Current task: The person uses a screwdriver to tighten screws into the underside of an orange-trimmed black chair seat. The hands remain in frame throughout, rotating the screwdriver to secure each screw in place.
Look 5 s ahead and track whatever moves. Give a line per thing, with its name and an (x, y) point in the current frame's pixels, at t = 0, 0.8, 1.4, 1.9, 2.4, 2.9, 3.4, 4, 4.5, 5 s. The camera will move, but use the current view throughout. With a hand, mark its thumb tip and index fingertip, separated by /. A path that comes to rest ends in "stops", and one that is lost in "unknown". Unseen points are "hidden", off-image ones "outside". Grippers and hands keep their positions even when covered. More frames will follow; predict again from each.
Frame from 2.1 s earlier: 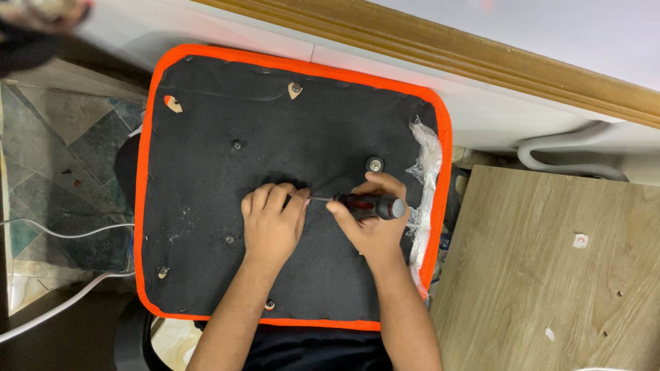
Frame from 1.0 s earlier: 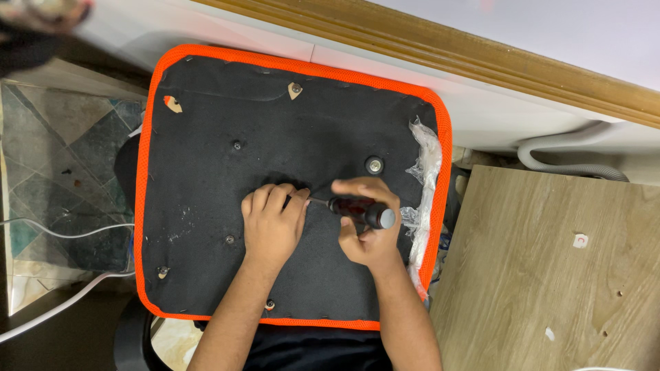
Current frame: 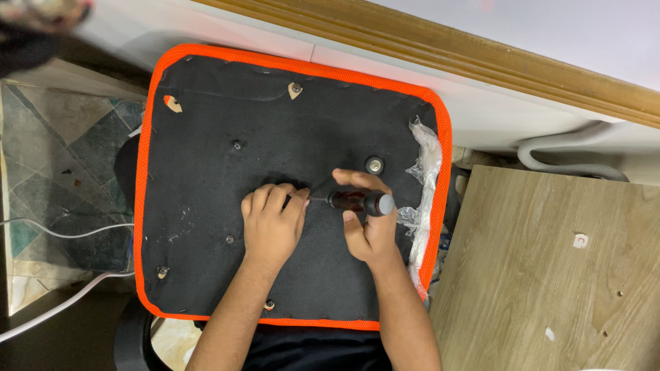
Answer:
right hand: (341, 205)/(355, 171) (322, 204)/(365, 168) (341, 206)/(369, 174) (328, 218)/(368, 173) (338, 206)/(359, 170) (327, 202)/(359, 168) (340, 202)/(353, 175) (340, 215)/(355, 187) (339, 215)/(357, 182) (340, 215)/(370, 180)

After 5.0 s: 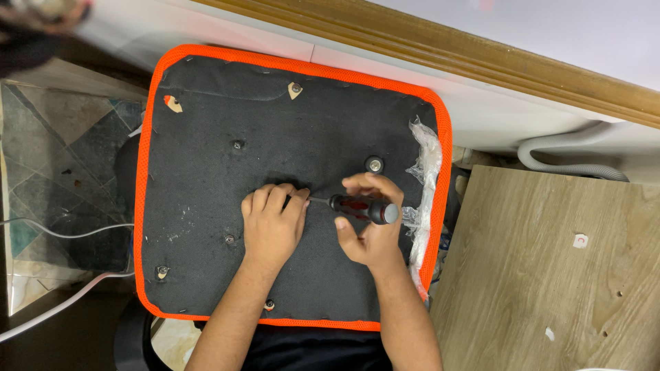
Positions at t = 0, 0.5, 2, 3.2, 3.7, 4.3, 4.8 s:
right hand: (340, 214)/(370, 180) (332, 221)/(372, 179) (334, 218)/(374, 176) (334, 200)/(379, 174) (344, 216)/(370, 184) (329, 205)/(371, 175) (347, 219)/(376, 183)

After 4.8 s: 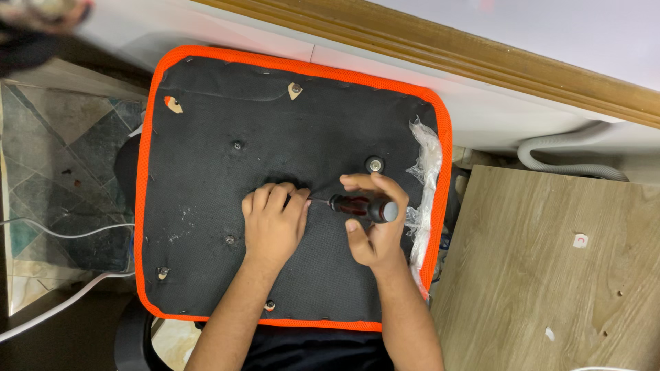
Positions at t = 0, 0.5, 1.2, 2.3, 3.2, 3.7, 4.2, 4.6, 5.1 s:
black and red screwdriver: (357, 206) (346, 195) (361, 129) (366, 170) (345, 215) (355, 210) (346, 210) stops
right hand: (347, 219)/(376, 183) (339, 200)/(374, 179) (314, 176)/(319, 167) (352, 184)/(357, 158) (324, 218)/(352, 190) (333, 212)/(356, 187) (321, 213)/(337, 184) (321, 208)/(326, 193) (324, 209)/(338, 185)

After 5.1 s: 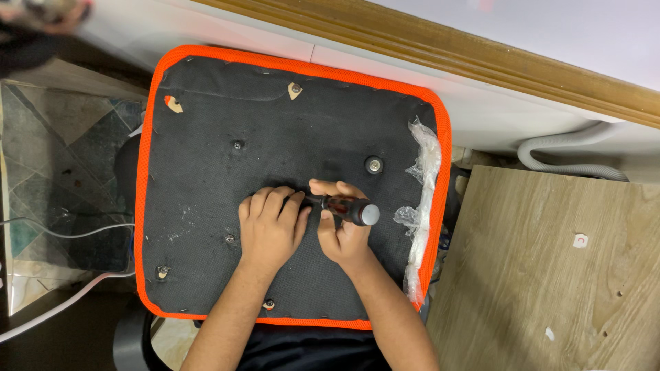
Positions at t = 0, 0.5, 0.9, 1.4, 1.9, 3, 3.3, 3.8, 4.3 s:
black and red screwdriver: (343, 206) (355, 203) (352, 204) (360, 192) (363, 196) (362, 203) (359, 207) (361, 207) (357, 202)
right hand: (323, 209)/(337, 186) (322, 194)/(349, 173) (321, 195)/(358, 172) (342, 205)/(363, 162) (337, 190)/(367, 164) (339, 206)/(374, 179) (334, 198)/(369, 178) (333, 195)/(374, 176) (335, 207)/(367, 180)

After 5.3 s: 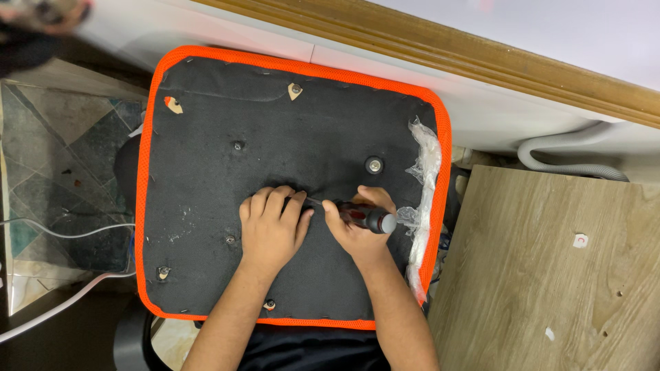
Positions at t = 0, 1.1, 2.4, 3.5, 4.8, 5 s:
right hand: (327, 200)/(361, 185) (342, 213)/(370, 182) (338, 210)/(368, 188) (338, 202)/(374, 180) (342, 205)/(372, 183) (331, 207)/(378, 179)

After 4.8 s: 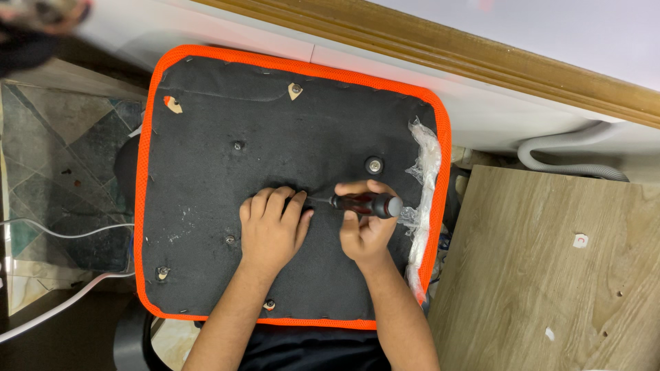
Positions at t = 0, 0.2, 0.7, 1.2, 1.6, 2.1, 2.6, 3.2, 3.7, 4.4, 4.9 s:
black and red screwdriver: (358, 202) (362, 205) (361, 204) (356, 205) (356, 202) (358, 214) (358, 205) (356, 218) (357, 214) (357, 212) (359, 207)
right hand: (342, 206)/(372, 184) (331, 208)/(378, 180) (337, 204)/(370, 182) (339, 207)/(366, 186) (340, 212)/(367, 184) (333, 208)/(372, 180) (341, 208)/(370, 182) (331, 230)/(372, 182) (329, 204)/(361, 180) (327, 207)/(369, 176) (336, 198)/(368, 178)

